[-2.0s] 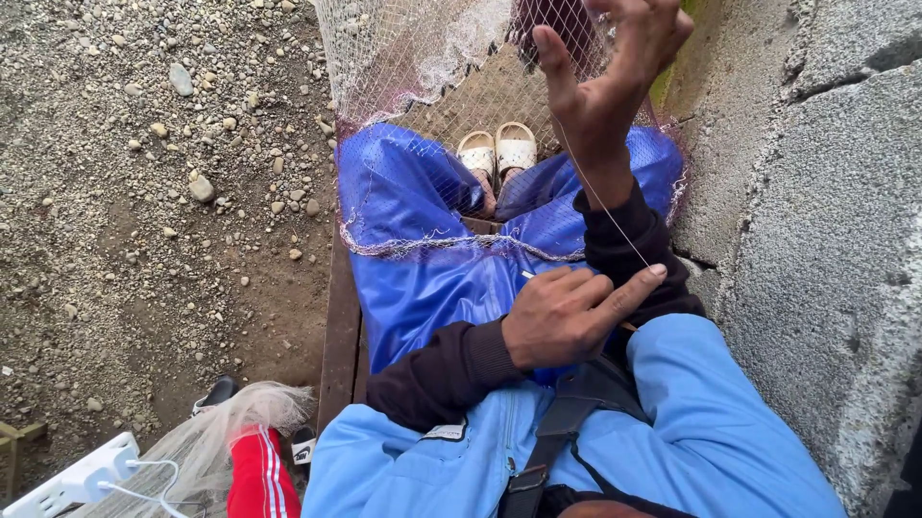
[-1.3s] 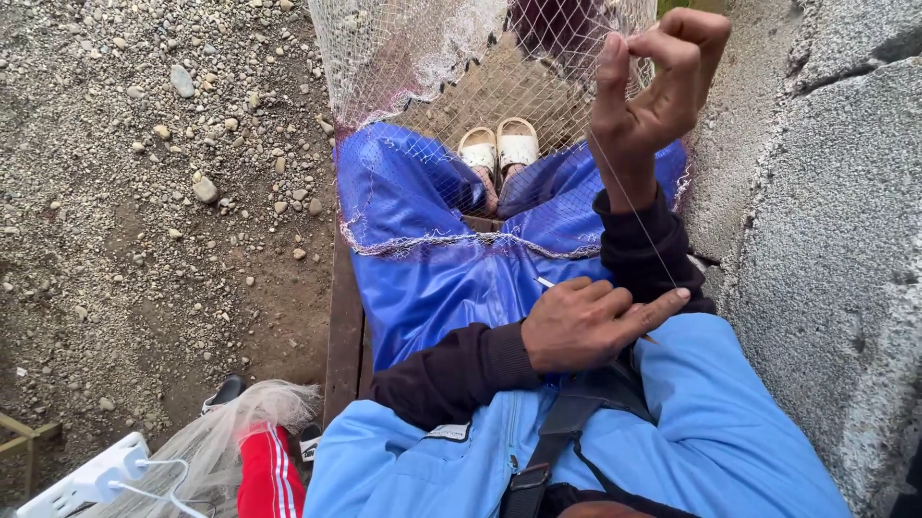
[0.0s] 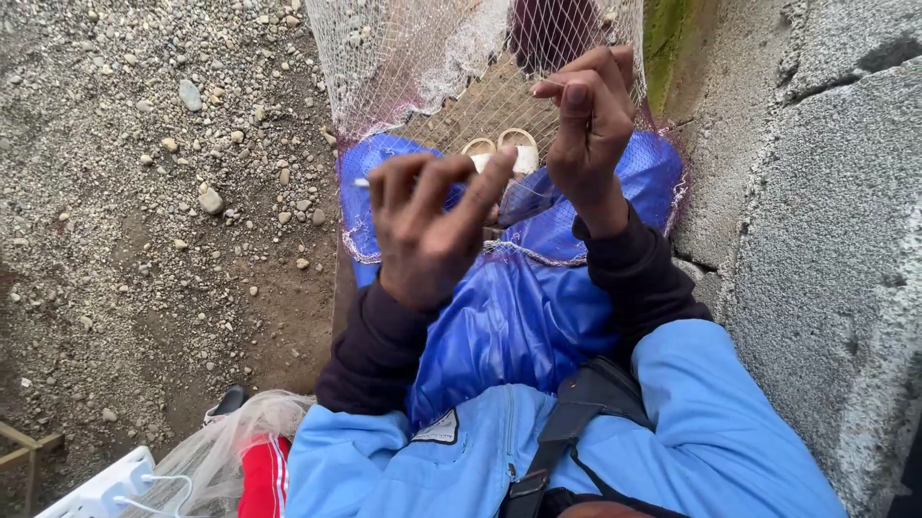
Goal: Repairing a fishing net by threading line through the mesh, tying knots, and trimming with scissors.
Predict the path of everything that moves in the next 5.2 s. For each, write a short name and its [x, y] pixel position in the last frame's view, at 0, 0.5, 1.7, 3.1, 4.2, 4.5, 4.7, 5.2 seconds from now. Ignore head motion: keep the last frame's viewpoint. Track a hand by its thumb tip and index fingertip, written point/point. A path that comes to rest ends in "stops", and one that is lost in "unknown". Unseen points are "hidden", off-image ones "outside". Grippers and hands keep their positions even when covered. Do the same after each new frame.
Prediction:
wooden netting needle: [432, 178] [450, 116] [588, 239] hidden [547, 335] [547, 340] [547, 341] [544, 321]
thin nylon line: [542, 190] [563, 181] hidden hidden [578, 244] [578, 221] [577, 222] hidden
left hand: [494, 175]/[511, 151] [480, 98]/[487, 97] [627, 275]/[632, 282] [508, 264]/[516, 215] [572, 325]/[605, 305] [570, 331]/[605, 312] [578, 340]/[603, 328] [570, 319]/[589, 291]
right hand: [577, 87]/[538, 96] [575, 99]/[540, 106] [572, 99]/[534, 105] [547, 78]/[541, 103] [529, 97]/[536, 93] [530, 78]/[532, 90] [528, 83]/[535, 98] [515, 112]/[515, 76]

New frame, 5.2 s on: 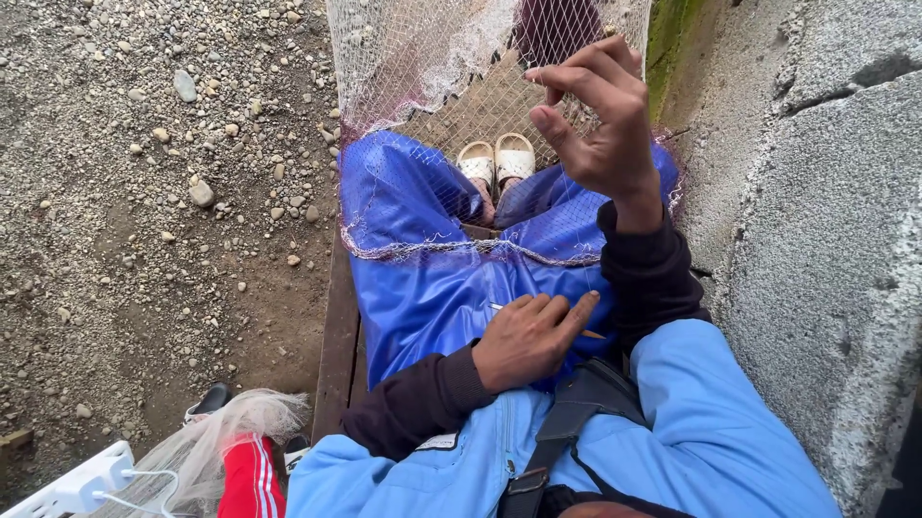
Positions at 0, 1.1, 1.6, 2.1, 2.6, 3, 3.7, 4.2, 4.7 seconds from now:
wooden netting needle: [547, 321] [466, 60] [483, 77] [626, 278] [507, 293] [563, 329] [571, 328] [574, 336] [477, 283]
white mesh fishing net: [493, 108] [511, 98] [509, 96] [491, 104] [486, 111] [482, 114] [502, 115] stops
left hand: [573, 319]/[593, 293] [510, 54]/[530, 46] [525, 79]/[547, 79] [659, 342]/[667, 336] [559, 290]/[557, 243] [615, 340]/[651, 321] [621, 340]/[656, 323] [624, 350]/[661, 337] [550, 323]/[531, 265]
right hand: [533, 111]/[533, 77] [626, 73]/[632, 93] [626, 67]/[632, 88] [611, 69]/[621, 80] [602, 66]/[609, 81] [599, 84]/[609, 73] [553, 106]/[567, 92] [567, 110]/[565, 87] [570, 98]/[559, 85]

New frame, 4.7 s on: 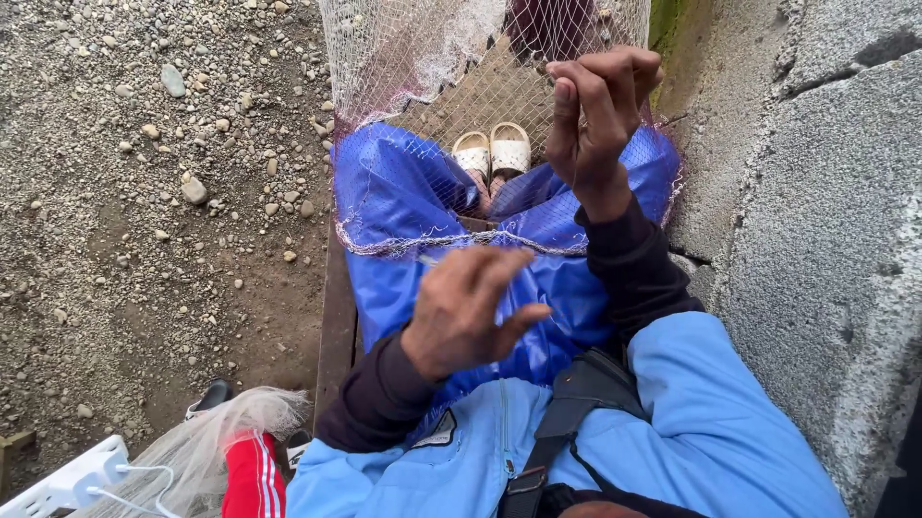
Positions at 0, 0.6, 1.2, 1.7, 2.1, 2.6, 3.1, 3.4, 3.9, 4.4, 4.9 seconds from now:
wooden netting needle: [473, 276] [456, 90] [485, 77] [501, 96] [576, 121] [470, 205] [465, 184] [474, 167] [466, 166] [423, 125] [389, 257]
white mesh fishing net: [490, 101] [488, 93] [491, 85] [488, 86] [486, 89] [488, 88] [488, 87] [485, 76] [480, 56] [502, 57] [490, 92]
thin nylon line: hidden hidden hidden [605, 139] [597, 133] [585, 126] [571, 117] [584, 84] [587, 60] [553, 1] [467, 181]
left hand: [548, 315]/[528, 256] [491, 82]/[515, 69] [528, 85]/[538, 79] [574, 103]/[585, 86] [642, 161]/[609, 165] [535, 205]/[545, 171] [553, 165]/[605, 99] [560, 139]/[617, 69] [561, 126]/[630, 31] [524, 70]/outside [469, 228]/[501, 174]
right hand: [564, 82]/[553, 69] [567, 87]/[554, 78] [577, 90]/[558, 85] [587, 85]/[568, 91] [570, 92]/[547, 91] [566, 91]/[547, 80] [560, 83]/[545, 77] [549, 99]/[555, 80] [548, 94]/[549, 74] [537, 97]/[539, 77] [550, 64]/[549, 62]

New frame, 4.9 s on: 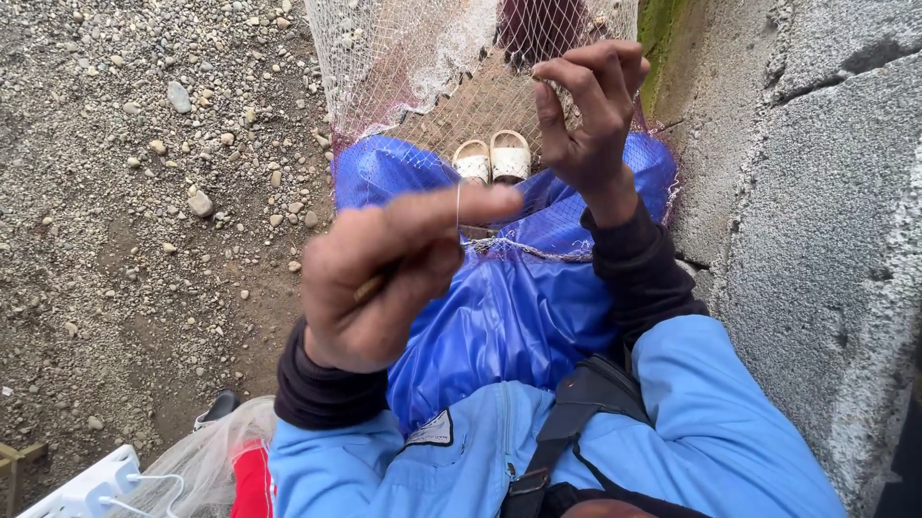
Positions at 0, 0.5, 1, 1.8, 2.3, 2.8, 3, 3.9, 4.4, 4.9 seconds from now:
wooden netting needle: [382, 279] [413, 335] [395, 319] [447, 296] [477, 258] hidden hidden [479, 100] [484, 102] [535, 78]
thin nylon line: [460, 199] [500, 193] [481, 186] [517, 186] [531, 161] [487, 146] [464, 138] hidden hidden hidden
left hand: [458, 250]/[488, 197] [465, 318]/[496, 294] [424, 327]/[454, 315] [473, 300]/[490, 301] [508, 253]/[524, 224] [462, 282]/[477, 262] [381, 228]/[400, 188] [495, 99]/[499, 75] [502, 96]/[504, 82] [567, 79]/[564, 48]
right hand: [540, 82]/[539, 79] [544, 75]/[556, 65] [532, 76]/[546, 66] [546, 65]/[548, 56] [531, 59]/[543, 43] [542, 72]/[538, 48] [537, 75]/[533, 52] [550, 85]/[543, 61] [549, 89]/[541, 66] [550, 101]/[550, 95]

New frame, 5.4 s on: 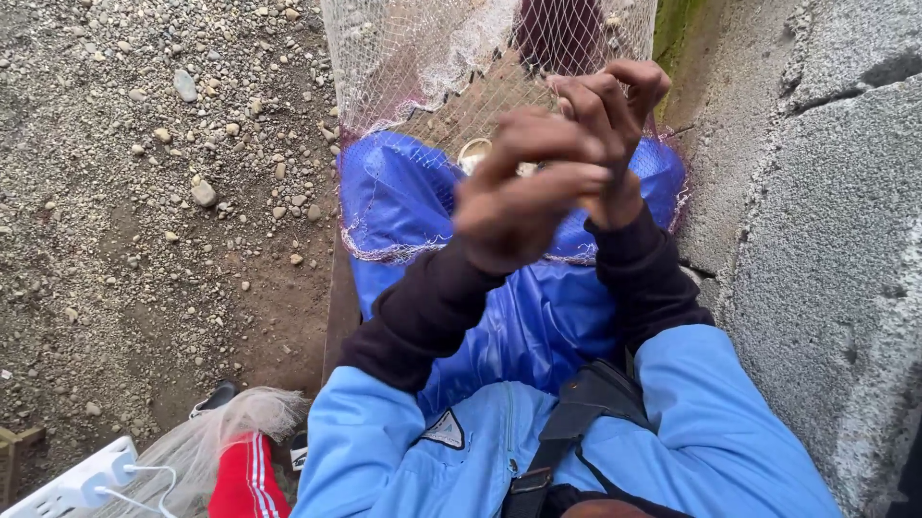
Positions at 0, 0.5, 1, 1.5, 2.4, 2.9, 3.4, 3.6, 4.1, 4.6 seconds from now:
wooden netting needle: [526, 173] [472, 130] [469, 178] [433, 136] [504, 120] [490, 141] [492, 142] [495, 144] [483, 250] [402, 297]
thin nylon line: hidden hidden hidden [562, 114] [564, 115] [547, 129] [540, 120] [538, 135] hidden hidden
left hand: [582, 169]/[597, 148] [518, 137]/[516, 142] [491, 206]/[525, 159] [498, 147]/[488, 85] [555, 93]/[548, 79] [536, 107]/[535, 106] [536, 113]/[534, 109] [538, 117]/[539, 107] [531, 270]/[524, 204] [399, 304]/[441, 269]
right hand: [564, 98]/[553, 84] [564, 107]/[552, 95] [563, 100]/[555, 92] [562, 90]/[559, 94] [566, 103]/[551, 82] [545, 92]/[549, 86] stops

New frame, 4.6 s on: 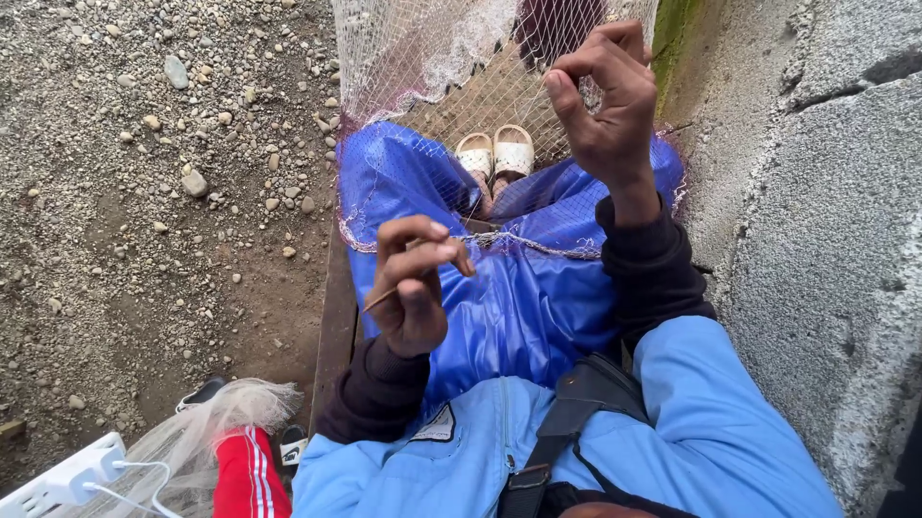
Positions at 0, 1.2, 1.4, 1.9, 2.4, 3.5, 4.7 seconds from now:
wooden netting needle: [411, 281] [541, 370] [541, 356] [546, 337] [517, 323] [519, 134] [533, 329]
white mesh fishing net: [497, 101] [495, 104] [495, 103] [497, 103] [493, 106] [501, 71] [503, 100]
thin nylon line: hidden [581, 247] [585, 239] [586, 205] [560, 196] hidden hidden
left hand: [409, 287]/[451, 252] [571, 380]/[617, 367] [575, 376]/[617, 354] [581, 348]/[608, 320] [551, 321]/[556, 306] [561, 112]/[575, 95] [568, 350]/[586, 317]
right hand: [554, 74]/[559, 84] [546, 83]/[553, 91] [553, 81]/[556, 89] [546, 97]/[557, 76] [549, 81]/[553, 82] [574, 94]/[576, 117] [591, 131]/[593, 117]

